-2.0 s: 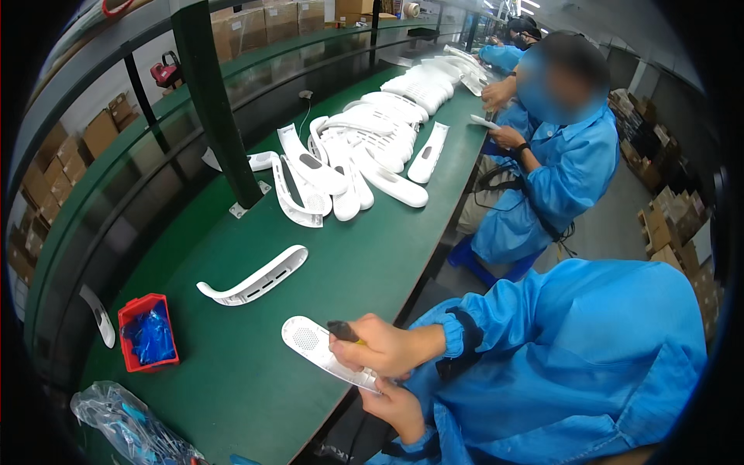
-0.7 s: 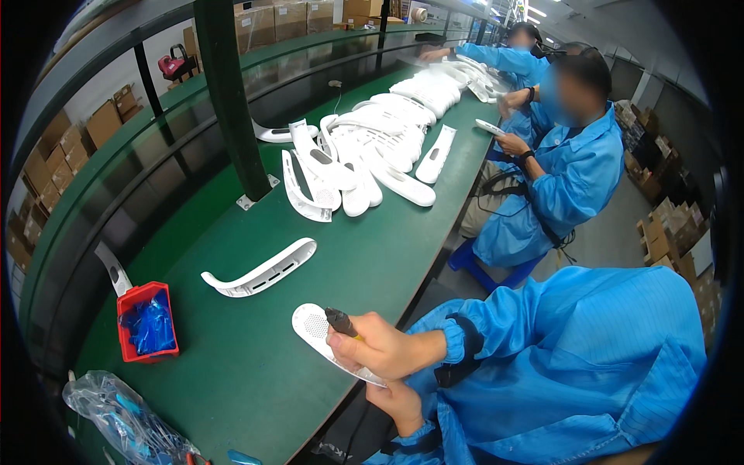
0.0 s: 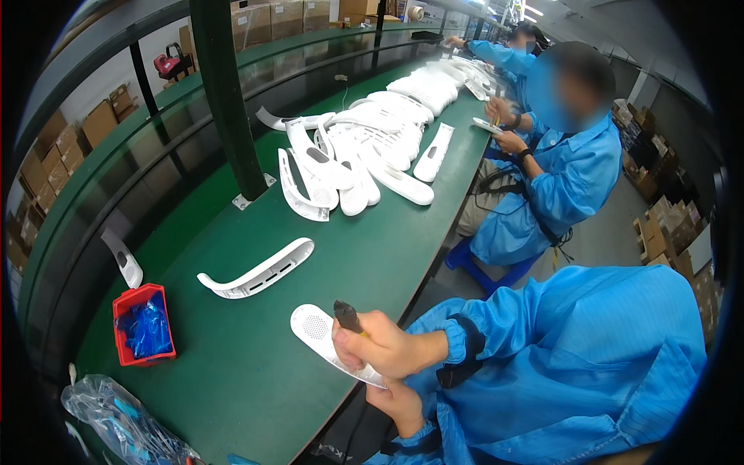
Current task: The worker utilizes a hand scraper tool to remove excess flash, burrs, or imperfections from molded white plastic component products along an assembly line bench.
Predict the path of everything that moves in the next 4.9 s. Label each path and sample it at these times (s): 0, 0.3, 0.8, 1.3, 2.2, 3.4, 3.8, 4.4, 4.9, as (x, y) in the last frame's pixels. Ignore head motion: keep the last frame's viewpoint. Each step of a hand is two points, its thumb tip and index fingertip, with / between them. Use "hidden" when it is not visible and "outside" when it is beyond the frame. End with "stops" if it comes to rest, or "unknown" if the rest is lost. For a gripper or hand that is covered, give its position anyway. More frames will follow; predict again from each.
yellow-handled cutting pliers: (352, 323) (359, 361) (379, 303) (362, 201) hidden (312, 266) (325, 254) (337, 311) (336, 317)
curved white plastic shell: (336, 346) (337, 341) (353, 350) (345, 208) (283, 87) (283, 87) (283, 87) hidden hidden
curved white plastic shell: (282, 122) (282, 122) (282, 122) (282, 122) (332, 81) (411, 322) (404, 329) (408, 340) (402, 344)
left hand: (384, 365)/(385, 359) (391, 361)/(382, 352) (390, 369)/(360, 351) (352, 356)/(313, 332) (301, 359)/(293, 353) (347, 364)/(377, 331) (360, 369)/(384, 340) (367, 374)/(392, 344) (368, 377)/(397, 348)
right hand: (337, 334)/(345, 351) (339, 370)/(341, 367) (374, 333)/(366, 316) (355, 217)/(360, 226) (314, 101)/(321, 97) (326, 300)/(320, 289) (327, 264)/(319, 272) (330, 318)/(340, 330) (327, 329)/(326, 329)

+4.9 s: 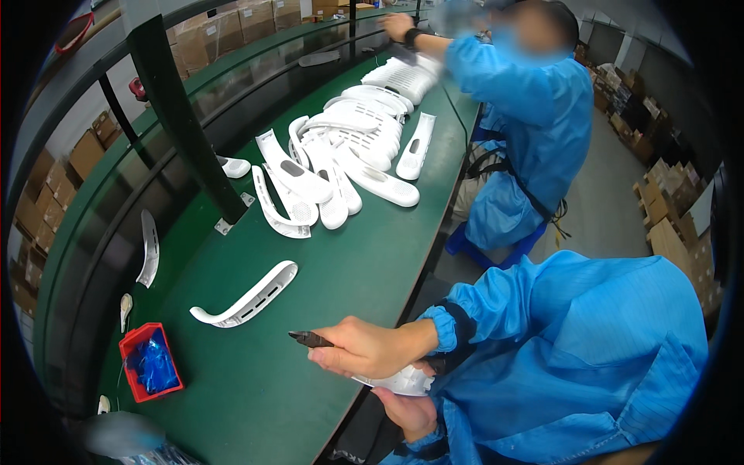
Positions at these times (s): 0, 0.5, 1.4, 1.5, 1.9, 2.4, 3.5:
yellow-handled cutting pliers: (322, 342) (311, 392) (325, 319) (325, 332) (315, 309) (330, 346) (327, 350)
curved white plastic shell: (384, 375) (362, 351) (369, 369) (369, 373) (373, 367) (336, 367) (328, 366)
left hand: (366, 391)/(393, 358) (375, 390)/(382, 358) (371, 388)/(387, 352) (373, 389)/(385, 352) (425, 378)/(396, 359) (379, 372)/(376, 361) (374, 377)/(377, 369)
right hand: (314, 357)/(316, 354) (302, 400)/(308, 384) (315, 330)/(326, 332) (311, 341)/(322, 339) (302, 316)/(325, 335) (315, 361)/(321, 359) (313, 364)/(322, 364)

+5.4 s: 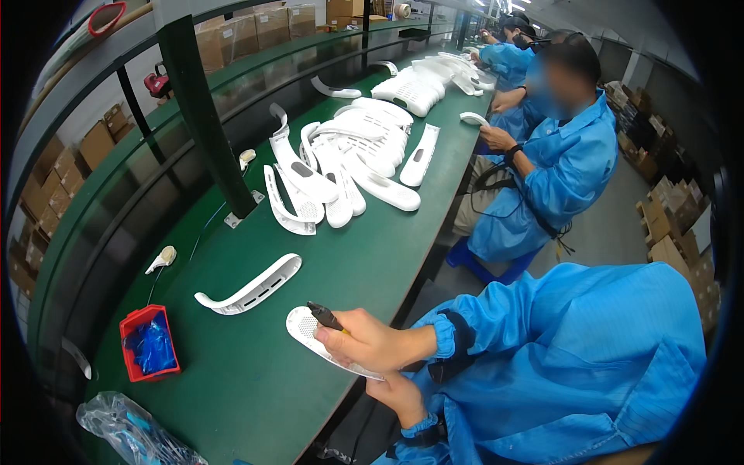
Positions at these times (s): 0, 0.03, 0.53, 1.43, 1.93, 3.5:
yellow-handled cutting pliers: (332, 322) (332, 322) (342, 359) (354, 301) (300, 305) hidden
curved white plastic shell: (331, 346) (331, 347) (327, 342) (355, 311) (285, 327) (249, 143)
curved white plastic shell: (77, 357) (77, 357) (77, 357) (77, 357) (77, 357) (113, 260)
left hand: (380, 357)/(384, 351) (379, 357)/(383, 352) (378, 361)/(377, 354) (404, 374)/(347, 347) (329, 368)/(288, 337) (321, 382)/(316, 373)
right hand: (317, 332)/(326, 344) (317, 332)/(326, 345) (324, 368)/(326, 362) (341, 316)/(332, 331) (280, 331)/(283, 337) (159, 319)/(157, 305)

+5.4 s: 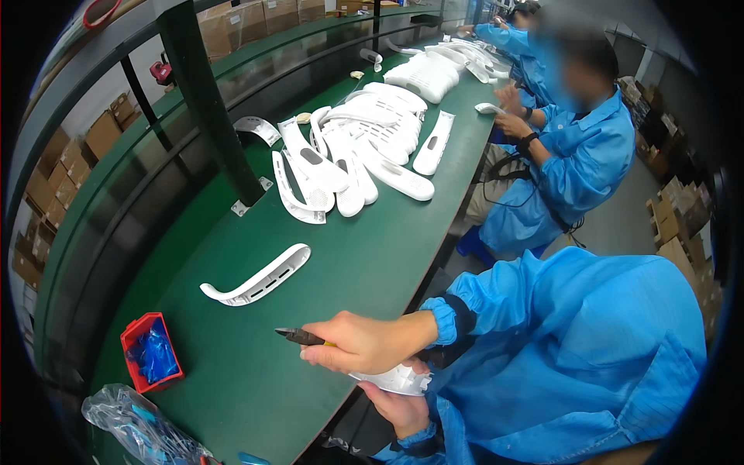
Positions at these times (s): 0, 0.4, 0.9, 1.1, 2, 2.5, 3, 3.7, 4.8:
yellow-handled cutting pliers: (314, 341) (309, 348) (311, 324) (329, 315) (314, 324) (311, 313) (323, 335) (342, 335) (363, 311)
curved white plastic shell: (381, 375) (375, 382) (362, 374) (364, 376) (365, 372) (348, 368) (335, 362) (339, 360) (344, 360)
left hand: (352, 386)/(383, 351) (355, 387)/(381, 356) (358, 381)/(375, 350) (361, 383)/(380, 348) (358, 388)/(364, 352) (381, 373)/(384, 364) (376, 370)/(388, 362) (383, 370)/(395, 359) (387, 369)/(373, 358)
right hand: (308, 355)/(310, 350) (306, 367)/(309, 360) (303, 348)/(312, 344) (317, 326)/(324, 332) (305, 334)/(318, 335) (302, 328)/(311, 337) (313, 348)/(319, 346) (328, 349)/(325, 349) (349, 344)/(351, 323)

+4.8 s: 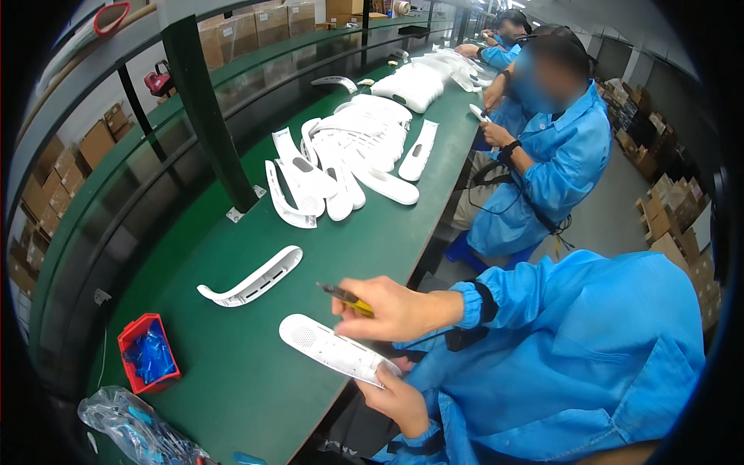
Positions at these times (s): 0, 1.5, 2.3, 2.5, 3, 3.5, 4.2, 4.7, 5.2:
yellow-handled cutting pliers: (353, 302) (194, 210) (308, 293) (295, 305) (303, 268) (305, 324) (295, 340) (300, 297) (307, 306)
curved white plastic shell: (337, 350) (157, 189) stops
curved white plastic shell: (256, 280) (256, 280) (346, 346) (356, 356) (361, 353) (370, 364) (376, 365) (362, 357) (361, 358)
left hand: (379, 363)/(365, 353) (292, 397)/(275, 386) (329, 389)/(306, 370) (337, 394)/(373, 358) (347, 375)/(384, 342) (346, 378)/(378, 343) (353, 378)/(367, 342) stops
right hand: (341, 333)/(343, 315) (194, 233)/(212, 230) (328, 316)/(325, 311) (298, 331)/(298, 322) (296, 278)/(306, 296) (298, 336)/(318, 346) (291, 356)/(302, 351) (293, 312)/(306, 320) (299, 318)/(315, 325)

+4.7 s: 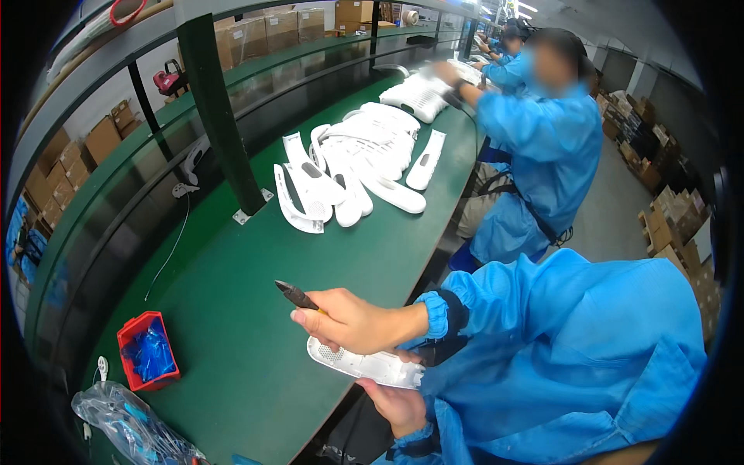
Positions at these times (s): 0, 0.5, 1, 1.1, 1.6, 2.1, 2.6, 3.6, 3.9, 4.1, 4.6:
yellow-handled cutting pliers: (307, 302) (313, 311) (312, 303) (313, 300) (309, 317) (314, 334) (319, 334) (347, 364) (324, 334) (326, 334) (343, 324)
curved white plastic shell: (365, 364) (365, 366) (366, 364) (365, 364) (330, 365) (328, 362) (329, 361) (324, 359) (328, 360) (328, 359) (332, 353)
left hand: (352, 382)/(372, 346) (355, 380)/(374, 346) (383, 377)/(381, 351) (402, 377)/(388, 359) (373, 372)/(369, 364) (375, 371)/(376, 363) (377, 370)/(378, 363) (379, 369)/(379, 362) (379, 364)/(389, 359) stops
right hand: (299, 316)/(312, 325) (304, 323)/(320, 330) (302, 313)/(322, 330) (301, 309)/(319, 327) (298, 328)/(313, 341) (303, 346)/(319, 352) (309, 346)/(321, 352) (337, 367)/(336, 365) (311, 349)/(305, 342) (313, 350)/(306, 345) (326, 340)/(335, 352)

